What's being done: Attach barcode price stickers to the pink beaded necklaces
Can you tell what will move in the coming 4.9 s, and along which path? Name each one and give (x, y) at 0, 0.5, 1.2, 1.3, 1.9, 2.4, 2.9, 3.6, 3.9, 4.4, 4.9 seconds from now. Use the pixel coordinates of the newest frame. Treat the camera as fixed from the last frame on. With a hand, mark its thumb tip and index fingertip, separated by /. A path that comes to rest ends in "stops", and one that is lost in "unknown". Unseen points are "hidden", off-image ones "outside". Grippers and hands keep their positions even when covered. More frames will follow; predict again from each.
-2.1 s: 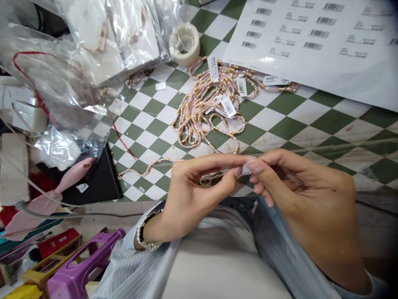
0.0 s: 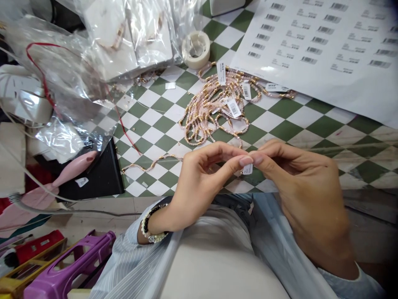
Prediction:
pink and gold beaded necklace: (168, 156) (169, 157) (174, 157) (174, 156) (174, 157) (173, 156) (172, 158) (167, 158) (160, 158) (157, 156) (226, 159)
white barcode price sticker: (248, 167) (250, 159) (259, 155) (262, 154) (260, 150) (255, 150) (256, 155) (261, 154) (248, 150) (241, 152) (314, 140)
left hand: (263, 158)/(253, 161) (269, 162)/(263, 171) (272, 156)/(272, 188) (270, 154)/(262, 186) (261, 155)/(265, 179) (263, 158)/(265, 162) (281, 168)/(264, 174) (265, 164)/(257, 179) (245, 156)/(249, 170) (228, 159)/(240, 157) (151, 181)/(158, 179)
right hand: (249, 152)/(250, 163) (255, 148)/(253, 159) (264, 143)/(263, 167) (267, 142)/(263, 164) (267, 140)/(261, 159) (270, 142)/(262, 159) (267, 144)/(262, 162) (263, 140)/(264, 148) (260, 134)/(253, 144) (216, 158)/(222, 165) (321, 140)/(319, 140)

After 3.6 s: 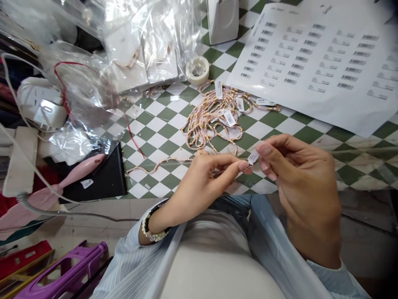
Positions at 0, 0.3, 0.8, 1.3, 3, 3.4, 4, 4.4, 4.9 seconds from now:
pink and gold beaded necklace: (171, 159) (165, 159) (162, 158) (223, 161) (273, 150) (313, 161) (336, 169) (344, 167) (333, 179)
white barcode price sticker: (253, 157) (242, 153) (236, 155) (298, 146) (302, 139) stops
left hand: (255, 164)/(250, 179) (238, 157)/(243, 170) (224, 160)/(235, 158) (156, 180)/(162, 179) (284, 193)/(273, 194) (319, 159)/(338, 160) (373, 158)/(344, 164) (376, 158)/(344, 165) (348, 176)/(341, 182)
right hand: (253, 144)/(255, 151) (250, 139)/(245, 148) (214, 159)/(220, 166) (303, 147)/(301, 146) (243, 187)/(251, 148) (308, 167)/(317, 154) (319, 168)/(362, 154) (334, 169)/(363, 162) (321, 180)/(346, 175)

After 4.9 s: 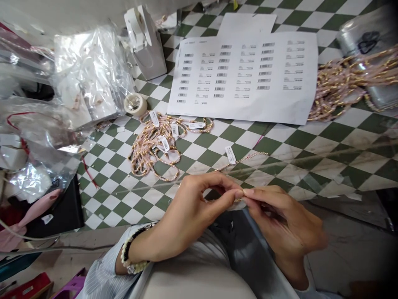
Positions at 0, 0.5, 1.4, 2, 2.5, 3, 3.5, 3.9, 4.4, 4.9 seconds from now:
pink and gold beaded necklace: (241, 195) (245, 193) (237, 165) (236, 165) (237, 166) (237, 165) (236, 165) (235, 164) (230, 170) (194, 189)
white barcode price sticker: (231, 154) (231, 154) (230, 153) (230, 154) (231, 154) (230, 154) (230, 154) (230, 155) (230, 161) (198, 182)
left hand: (247, 193)/(245, 199) (244, 183)/(245, 188) (230, 163)/(231, 171) (229, 162)/(230, 171) (230, 162)/(230, 171) (229, 162)/(229, 171) (228, 163)/(229, 170) (229, 161)/(228, 166) (216, 166)/(224, 167) (178, 186)/(185, 177)
right hand: (242, 195)/(245, 192) (248, 193)/(249, 191) (244, 163)/(242, 165) (245, 165)/(241, 164) (246, 168)/(243, 165) (245, 166)/(243, 162) (245, 164)/(242, 161) (244, 164)/(236, 158) (234, 168)/(234, 168) (188, 194)/(192, 189)

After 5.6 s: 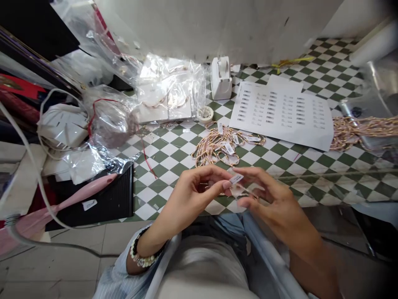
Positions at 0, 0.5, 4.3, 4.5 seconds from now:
pink and gold beaded necklace: (236, 191) (220, 189) hidden hidden
pink and gold beaded necklace: hidden hidden (266, 174) (227, 173)
left hand: (238, 182)/(233, 179) (222, 200)/(215, 215) (268, 203)/(261, 151) (212, 168)/(214, 187)
right hand: (233, 194)/(232, 178) (246, 162)/(241, 173) (279, 169)/(290, 164) (244, 170)/(247, 165)

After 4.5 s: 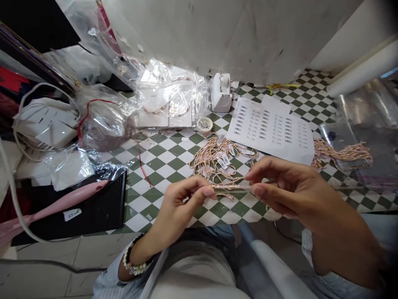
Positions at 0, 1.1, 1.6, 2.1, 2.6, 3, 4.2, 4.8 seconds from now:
pink and gold beaded necklace: (227, 189) (190, 184) (200, 194) (218, 193) stops
white sheet of barcode stickers: (272, 130) (272, 130) (272, 130) (272, 130) (272, 130) (276, 134) (289, 129) (313, 141)
right hand: (246, 191)/(247, 183) (256, 188)/(250, 188) (268, 198)/(269, 202) (280, 195)/(276, 193) (280, 163)/(271, 159) (269, 160)/(262, 154) (276, 147)/(273, 160) (276, 149)/(271, 156)

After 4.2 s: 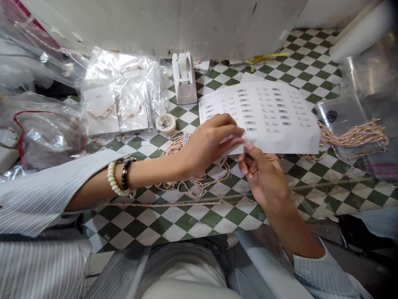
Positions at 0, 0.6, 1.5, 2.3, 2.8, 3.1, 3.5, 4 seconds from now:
pink and gold beaded necklace: (175, 204) (175, 204) (175, 204) (155, 207) (153, 210) (155, 210) (146, 207) (139, 209)
white sheet of barcode stickers: (261, 116) (289, 130) (260, 135) stops
white barcode price sticker: hidden (231, 131) (210, 204) (236, 189) (213, 204) (211, 213) (204, 211) (194, 207)
left hand: (239, 136)/(244, 135) (237, 119)/(236, 126) (211, 182)/(209, 207) (211, 206)/(208, 200) (211, 219)/(211, 219) (207, 223)/(208, 223) (199, 216)/(201, 214) (196, 227)/(195, 228)
right hand: (244, 142)/(242, 158) (243, 145)/(240, 154) (203, 235)/(208, 208) (246, 199)/(243, 190) (217, 201)/(217, 209) (217, 201)/(212, 218) (211, 198)/(211, 209) (196, 184)/(198, 189)

